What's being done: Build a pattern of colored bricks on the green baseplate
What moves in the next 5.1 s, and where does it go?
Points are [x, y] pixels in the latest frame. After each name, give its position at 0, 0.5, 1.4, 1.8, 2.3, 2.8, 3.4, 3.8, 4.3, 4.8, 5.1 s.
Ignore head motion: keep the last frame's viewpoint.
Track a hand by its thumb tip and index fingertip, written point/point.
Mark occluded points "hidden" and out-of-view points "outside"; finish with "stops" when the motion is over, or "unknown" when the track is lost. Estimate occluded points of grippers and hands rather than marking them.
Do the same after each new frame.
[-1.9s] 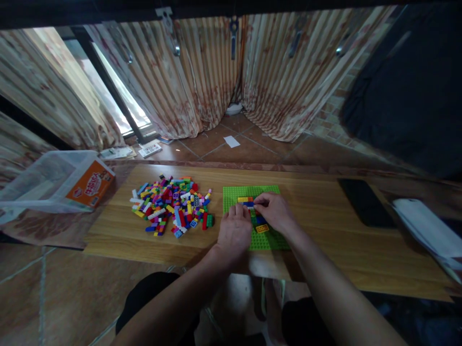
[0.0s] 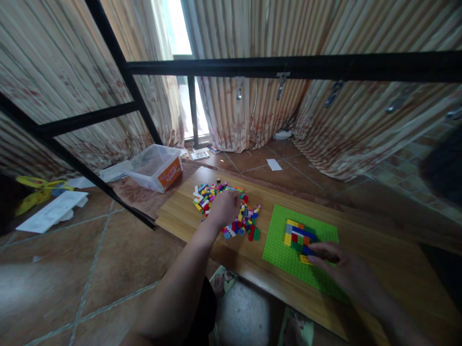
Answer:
yellow rectangular brick: [305, 259] [307, 261] [287, 241] [286, 241] [265, 238] [252, 250] hidden hidden hidden [253, 242] [253, 242]
left hand: [238, 202]/[240, 206] [198, 202]/[202, 197] [202, 201]/[205, 197] [207, 197]/[208, 197] [211, 197]/[210, 196] [206, 212]/[209, 210] [222, 207]/[221, 214] [228, 206]/[228, 211] [226, 205]/[227, 209] unknown
right hand: [309, 256]/[307, 250] [306, 263]/[302, 260] [294, 245]/[285, 238] [293, 241]/[285, 236] [263, 243]/[259, 229] [253, 252]/[246, 248] [247, 240]/[243, 236] [240, 237]/[238, 232] [243, 234]/[240, 233] [254, 227]/[250, 226] [257, 227]/[253, 227]

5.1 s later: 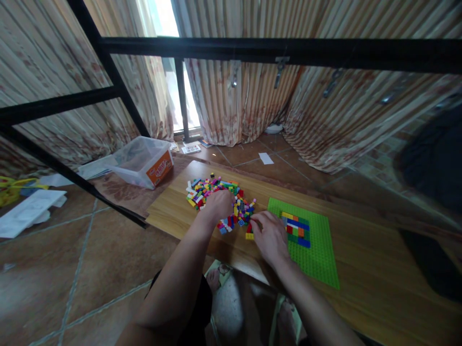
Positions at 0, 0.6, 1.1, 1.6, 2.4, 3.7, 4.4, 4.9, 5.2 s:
small purple brick: hidden hidden [264, 211] [309, 223] [300, 233] [303, 232] [303, 231] hidden hidden
left hand: [228, 208]/[235, 203] [227, 205]/[231, 206] [262, 213]/[262, 213] [283, 219]/[288, 221] [287, 223]/[291, 225] [292, 240]/[299, 233] [293, 242]/[297, 235] [271, 206]/[277, 201] [250, 187]/[253, 184]
right hand: [254, 220]/[249, 221] [259, 220]/[254, 223] [269, 215]/[264, 210] [312, 223]/[307, 225] [304, 235]/[300, 236] [305, 233]/[304, 234] [304, 233]/[302, 234] [298, 228]/[295, 231] [258, 241]/[252, 237]

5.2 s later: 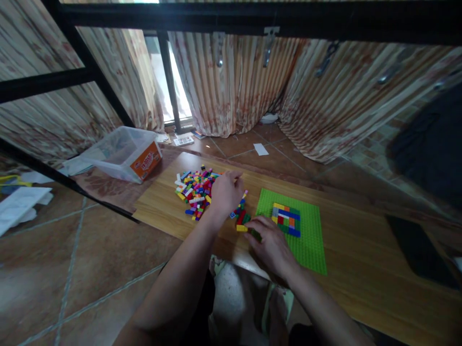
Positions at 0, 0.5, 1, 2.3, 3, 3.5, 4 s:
yellow rectangular brick: [241, 228] [241, 227] [274, 212] [299, 211] stops
left hand: [240, 179]/[243, 176] [244, 186]/[247, 191] [255, 194]/[258, 199] [275, 227]/[280, 210] [274, 227]/[280, 215] stops
right hand: [248, 233]/[243, 229] [245, 231]/[239, 225] [279, 216]/[273, 209] [295, 215]/[296, 210] stops

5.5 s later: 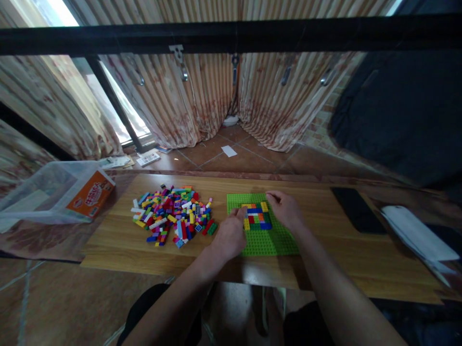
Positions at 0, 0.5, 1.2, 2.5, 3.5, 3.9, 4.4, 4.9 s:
dark green brick: [212, 229] [212, 229] [212, 229] [216, 225] [252, 211] stops
left hand: [240, 232]/[249, 210] [244, 236]/[247, 208] [244, 237]/[247, 211] [210, 229]/[217, 227] [248, 217]/[252, 208] [252, 218]/[254, 211] [251, 217]/[254, 210] [247, 214]/[251, 198]
right hand: [268, 195]/[263, 195] [249, 181]/[246, 181] [242, 184]/[245, 178] [265, 201]/[259, 197] [263, 217]/[256, 196] [260, 218]/[255, 196] [262, 213]/[257, 196] [264, 206]/[261, 199]

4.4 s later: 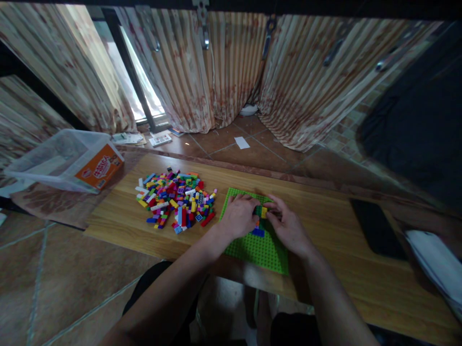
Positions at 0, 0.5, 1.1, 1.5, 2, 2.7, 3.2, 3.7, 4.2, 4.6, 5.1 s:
small red brick: hidden hidden hidden hidden hidden hidden hidden hidden hidden [227, 187] [249, 201]
left hand: [256, 216]/[260, 208] [251, 211]/[258, 196] [255, 209]/[261, 199] [255, 209]/[262, 208] [255, 210]/[261, 209] [213, 181]/[220, 178] [187, 179]/[191, 176] [194, 185]/[200, 180] [202, 188]/[201, 186] [227, 193]/[231, 192] [252, 207]/[256, 205]
right hand: [268, 214]/[266, 195] [271, 206]/[269, 198] [262, 212]/[262, 202] [263, 212]/[262, 202] [262, 212]/[262, 201] [256, 212]/[257, 203] [257, 213]/[255, 207] [254, 215]/[254, 208] [261, 212]/[258, 208] [272, 206]/[268, 203] [270, 207]/[265, 203]

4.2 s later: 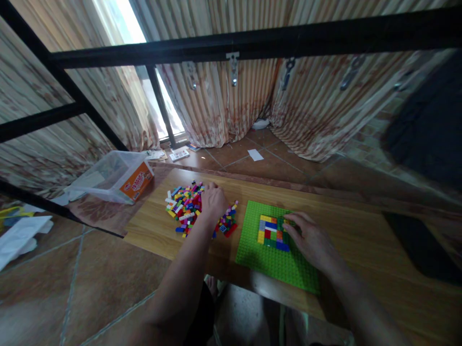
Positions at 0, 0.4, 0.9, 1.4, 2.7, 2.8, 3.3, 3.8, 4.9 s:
small red brick: hidden [249, 198] [272, 212] [275, 214] [274, 219] stops
left hand: [224, 199]/[223, 197] [250, 204]/[253, 203] [275, 218]/[279, 215] [274, 214]/[278, 217] [269, 216]/[274, 215] [270, 217]/[275, 217] [271, 217]/[274, 223] stops
right hand: [286, 223]/[282, 219] [296, 217]/[291, 214] [294, 218]/[288, 214] [277, 218]/[272, 212] [285, 218]/[280, 214] [284, 219]/[278, 215] [281, 219]/[274, 217] stops

